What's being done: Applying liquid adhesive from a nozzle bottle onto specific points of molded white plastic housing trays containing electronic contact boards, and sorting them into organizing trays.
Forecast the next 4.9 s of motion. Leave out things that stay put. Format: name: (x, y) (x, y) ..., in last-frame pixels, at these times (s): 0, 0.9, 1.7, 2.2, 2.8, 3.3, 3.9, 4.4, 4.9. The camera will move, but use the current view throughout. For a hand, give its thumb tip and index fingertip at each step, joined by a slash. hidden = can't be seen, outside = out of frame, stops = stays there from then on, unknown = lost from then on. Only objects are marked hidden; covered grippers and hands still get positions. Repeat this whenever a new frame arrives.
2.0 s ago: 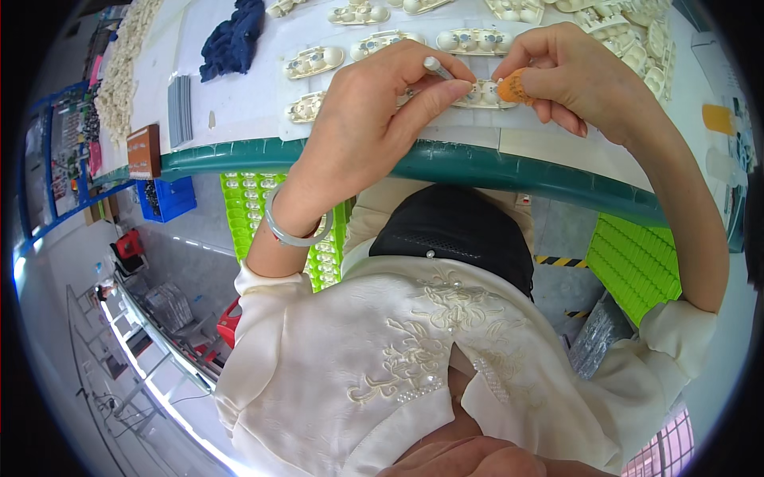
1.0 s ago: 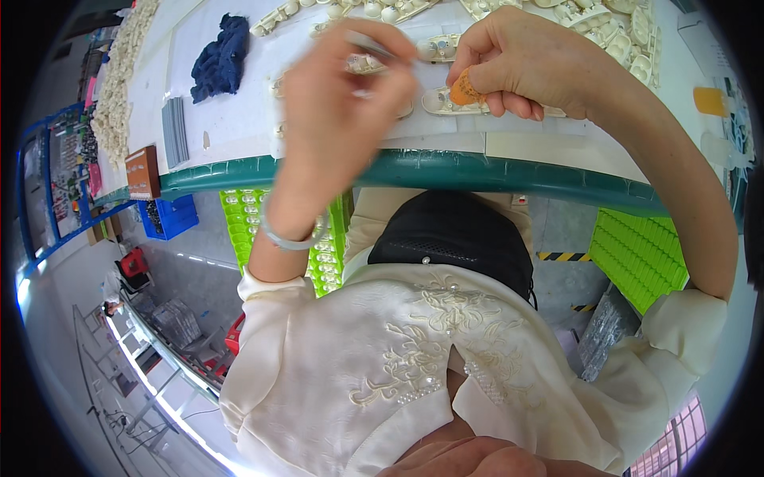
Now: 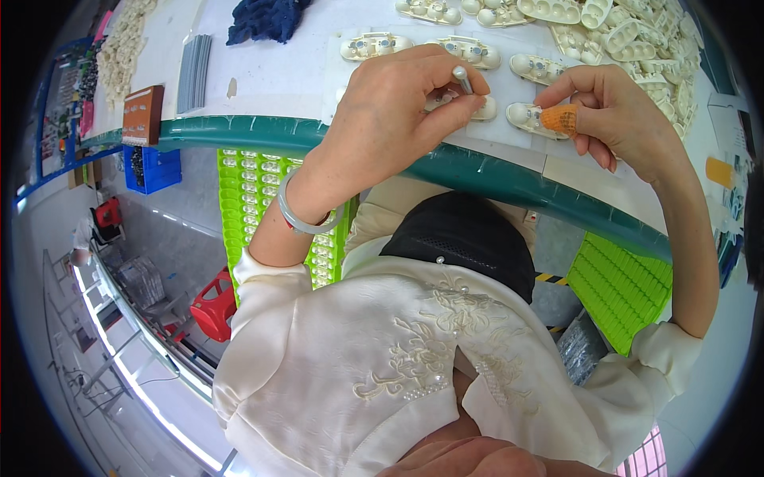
thin silver metal rod: (463, 81) (398, 34) (438, 78) (431, 91) (329, 37) (354, 73) (371, 72) (367, 80) (304, 62)
left hand: (469, 102)/(467, 94) (427, 61)/(428, 47) (436, 92)/(441, 67) (433, 100)/(442, 73) (360, 45)/(357, 13) (370, 89)/(372, 61) (384, 93)/(390, 72) (384, 94)/(383, 67) (336, 74)/(332, 46)
right hand: (566, 116)/(548, 112) (486, 100)/(487, 104) (487, 99)/(495, 100) (461, 86)/(468, 98) (456, 88)/(470, 102) (461, 95)/(464, 90) (442, 80)/(428, 77) (395, 81)/(408, 95) (385, 85)/(402, 95)

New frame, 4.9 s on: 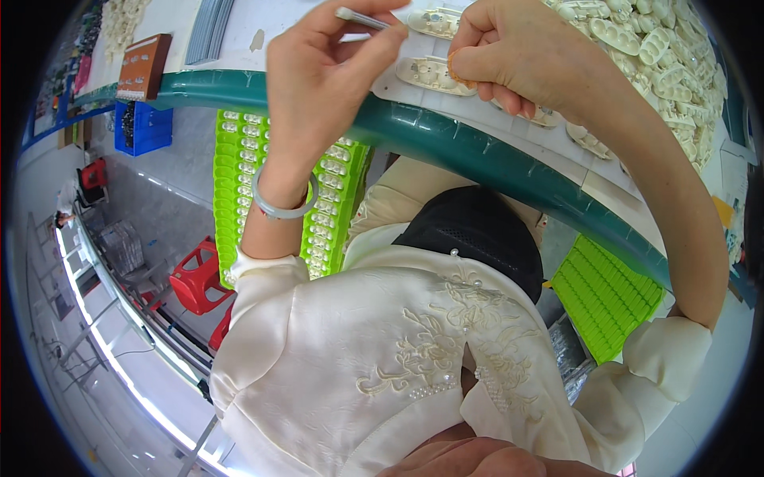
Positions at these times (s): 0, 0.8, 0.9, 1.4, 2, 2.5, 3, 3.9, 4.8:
thin silver metal rod: (365, 20) (410, 49) (407, 54) (330, 26) (381, 60) (508, 62) (525, 60) (514, 71) (508, 79)
left hand: (399, 41)/(401, 10) (425, 66)/(435, 25) (416, 68)/(427, 30) (354, 30)/(352, 0) (411, 75)/(402, 39) (496, 83)/(506, 63) (512, 83)/(520, 62) (501, 90)/(507, 70) (506, 91)/(516, 69)
right hand: (458, 66)/(474, 82) (468, 58)/(474, 71) (459, 51)/(459, 63) (436, 51)/(449, 67) (476, 62)/(493, 76) (547, 124)/(554, 110) (541, 123)/(546, 100) (540, 117)/(545, 91) (530, 89)/(540, 105)

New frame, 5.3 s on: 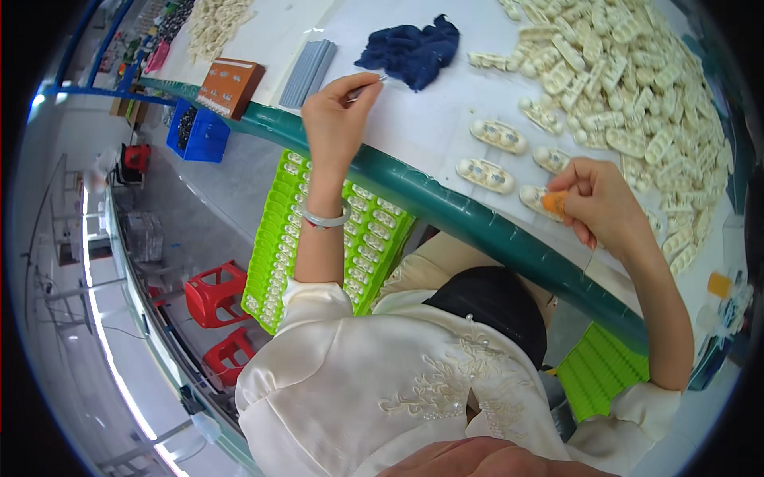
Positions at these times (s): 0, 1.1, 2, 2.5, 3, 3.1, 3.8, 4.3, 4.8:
thin silver metal rod: (362, 89) (405, 87) stops
amber glue bottle with nozzle: hidden (722, 283) (722, 283) (716, 276) (739, 265) (741, 258) (689, 211) (591, 164) (565, 157)
left hand: (377, 86)/(373, 78) (512, 212)/(527, 187) (491, 201)/(511, 187) (494, 210)/(515, 189) (499, 220)/(522, 196) (501, 221)/(525, 196) (507, 219)/(534, 179) (479, 9)/(477, 5) (486, 24)/(484, 14)
right hand: (563, 203)/(555, 196) (549, 193)/(552, 188) (710, 295)/(726, 304) (711, 274)/(716, 282) (740, 295)/(737, 243) (741, 294)/(739, 243) (708, 221)/(695, 178) (559, 163)/(595, 131) (546, 154)/(567, 128)

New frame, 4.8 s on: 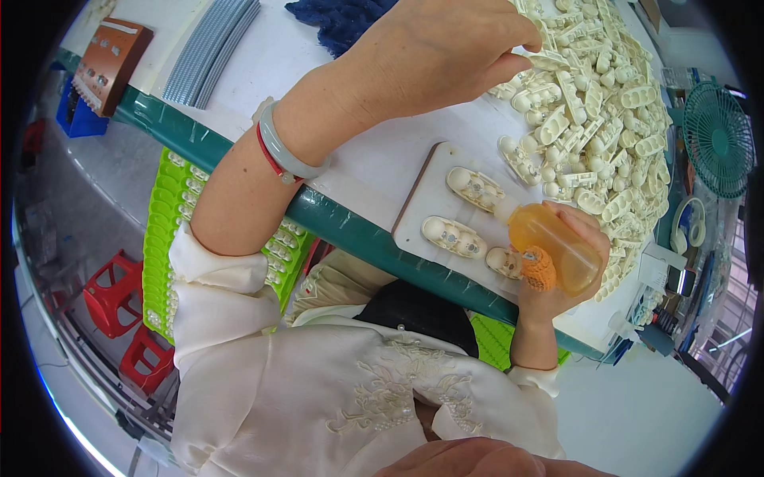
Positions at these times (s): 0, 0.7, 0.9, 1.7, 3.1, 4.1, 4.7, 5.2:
amber glue bottle with nozzle: (553, 246) (553, 247) (555, 261) (541, 284) (543, 301) (563, 312) (556, 307) (567, 320)
left hand: (521, 57)/(524, 41) (509, 74)/(520, 56) (511, 76)/(523, 58) (504, 56)/(510, 40) (482, 53)/(488, 38) (475, 48)/(477, 33) (473, 47)/(471, 30) (467, 42)/(468, 28)
right hand: (530, 232)/(564, 216) (532, 244)/(565, 216) (525, 257)/(569, 231) (494, 285)/(560, 262) (500, 303)/(560, 285) (523, 310)/(576, 297) (518, 300)/(573, 292) (532, 316)/(581, 309)

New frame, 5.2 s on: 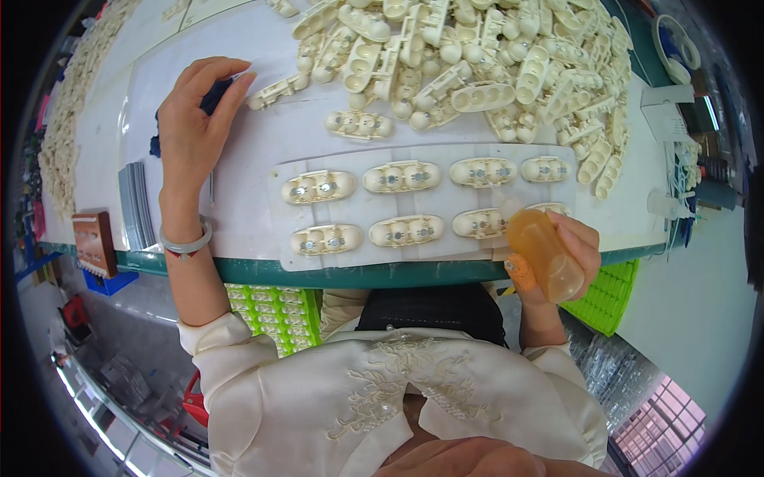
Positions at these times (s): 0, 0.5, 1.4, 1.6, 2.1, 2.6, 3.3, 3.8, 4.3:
amber glue bottle with nozzle: (543, 253) (535, 256) (545, 251) (549, 252) (551, 249) (586, 244) (592, 234) (601, 238) (603, 234)
right hand: (497, 266)/(560, 229) (495, 259)/(551, 231) (505, 257)/(561, 229) (506, 257)/(564, 229) (508, 252)/(567, 226) (557, 236)/(600, 223) (576, 230)/(601, 208) (591, 228)/(610, 214) (595, 229)/(611, 214)

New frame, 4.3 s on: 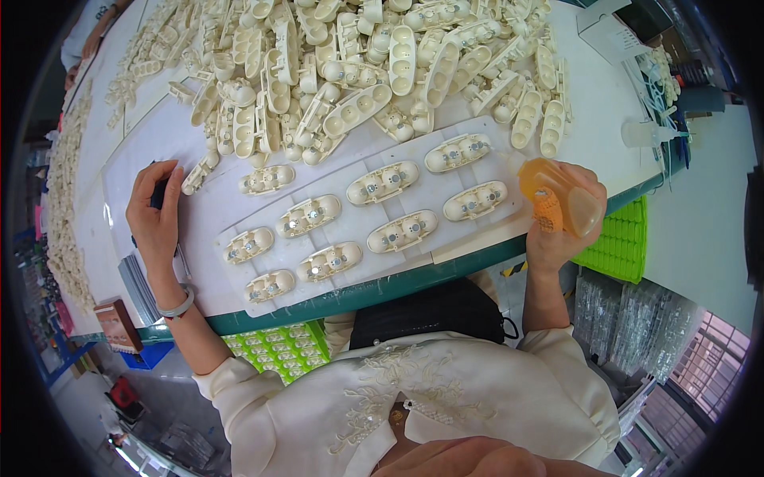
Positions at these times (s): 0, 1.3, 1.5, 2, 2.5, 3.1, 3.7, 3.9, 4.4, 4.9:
amber glue bottle with nozzle: (559, 196) (345, 304) (357, 304) (381, 309) (382, 306) (416, 304) (419, 291) (436, 291) (449, 289) (462, 284)
right hand: (543, 194)/(565, 168) (339, 316)/(325, 284) (346, 318)/(340, 278) (369, 333)/(369, 288) (368, 326)/(370, 285) (394, 317)/(411, 281) (393, 311)/(415, 266) (410, 300)/(437, 262) (419, 297)/(448, 261) (430, 294)/(464, 257)

